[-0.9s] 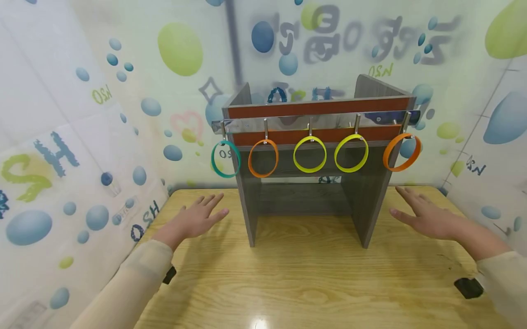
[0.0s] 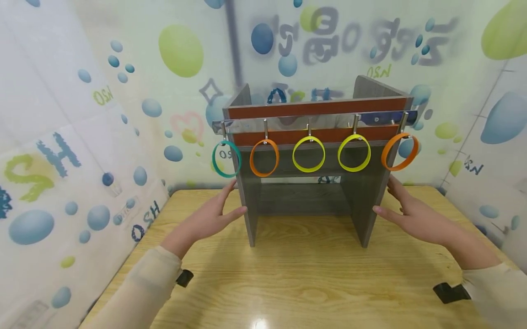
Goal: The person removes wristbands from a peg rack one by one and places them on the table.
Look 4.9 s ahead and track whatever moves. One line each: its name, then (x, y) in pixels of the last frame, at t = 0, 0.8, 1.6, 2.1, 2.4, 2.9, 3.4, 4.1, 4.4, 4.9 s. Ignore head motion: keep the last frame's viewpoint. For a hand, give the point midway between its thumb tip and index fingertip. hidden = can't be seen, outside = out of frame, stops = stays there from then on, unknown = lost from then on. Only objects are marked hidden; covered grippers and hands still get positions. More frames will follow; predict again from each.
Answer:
teal wristband: (226, 159) (226, 159) (228, 158) (240, 166) (280, 200) (352, 249) (375, 269) (385, 278) stops
left hand: (237, 192) (226, 173) (214, 167) (223, 170) (263, 196) (337, 242) (360, 263) (369, 273) (370, 276) (362, 244)

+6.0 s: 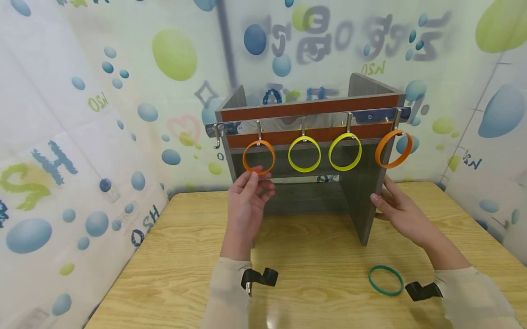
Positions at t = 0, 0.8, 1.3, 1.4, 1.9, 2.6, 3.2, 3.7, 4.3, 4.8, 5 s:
orange wristband: (259, 158) (264, 163) (301, 190) (313, 202) (337, 237) (356, 273) (354, 277) (356, 278) stops
left hand: (255, 170) (258, 175) (290, 199) (297, 206) (321, 237) (340, 267) (341, 275) (344, 273) (347, 279) stops

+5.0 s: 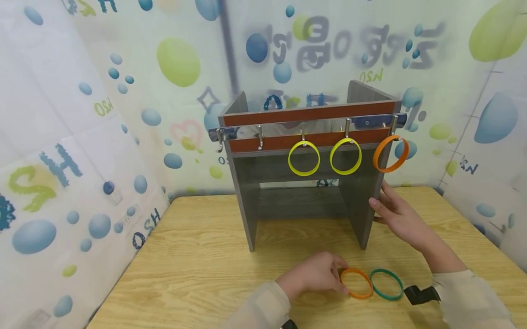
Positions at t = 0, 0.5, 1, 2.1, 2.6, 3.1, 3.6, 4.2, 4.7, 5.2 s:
yellow wristband: (304, 158) (304, 158) (304, 158) (304, 158) (302, 156) (305, 152) (321, 171) (328, 199) (330, 223) (324, 239)
left hand: (345, 281) (340, 239) (320, 191) (299, 171) (296, 167) (299, 165) (311, 181) (314, 193) (317, 208) (314, 232)

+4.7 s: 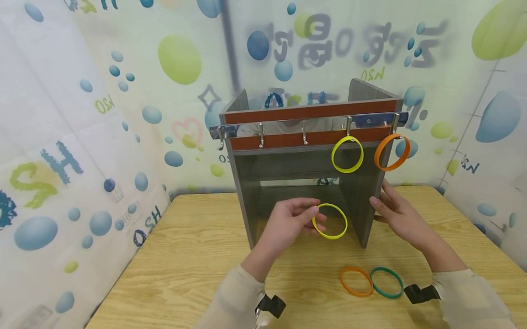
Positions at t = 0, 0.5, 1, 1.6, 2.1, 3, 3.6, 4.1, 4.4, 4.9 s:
yellow wristband: (330, 221) (324, 238) (324, 255) (321, 273) (326, 277) stops
left hand: (317, 207) (314, 230) (312, 247) (310, 264) (315, 267) (318, 274) (315, 274) (323, 239) (332, 206) (342, 177)

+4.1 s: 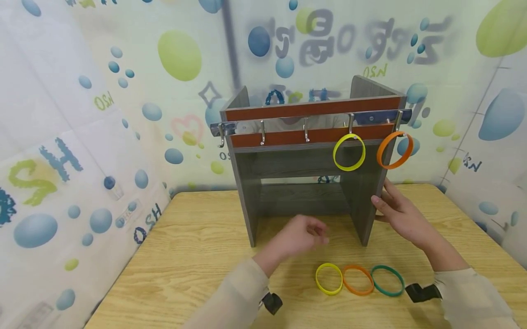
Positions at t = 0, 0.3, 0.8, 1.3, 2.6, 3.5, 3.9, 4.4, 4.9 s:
yellow wristband: (349, 152) (349, 152) (349, 152) (349, 152) (348, 152) (346, 156) (349, 158) (333, 179) (319, 195)
left hand: (324, 238) (333, 204) (343, 175) (345, 168) (341, 165) (338, 173) (340, 172) (327, 191) (312, 208)

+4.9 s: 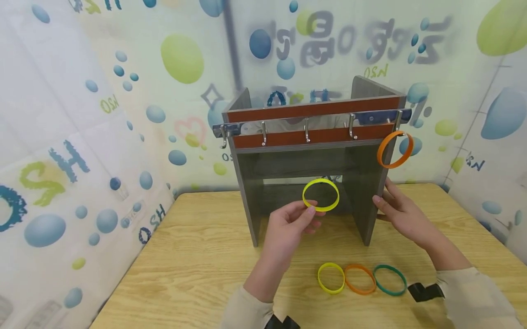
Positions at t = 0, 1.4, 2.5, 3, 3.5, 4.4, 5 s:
yellow wristband: (320, 195) (298, 246) (302, 278) (304, 280) stops
left hand: (314, 208) (288, 256) (289, 281) (292, 282) (292, 283) (292, 281) (291, 277)

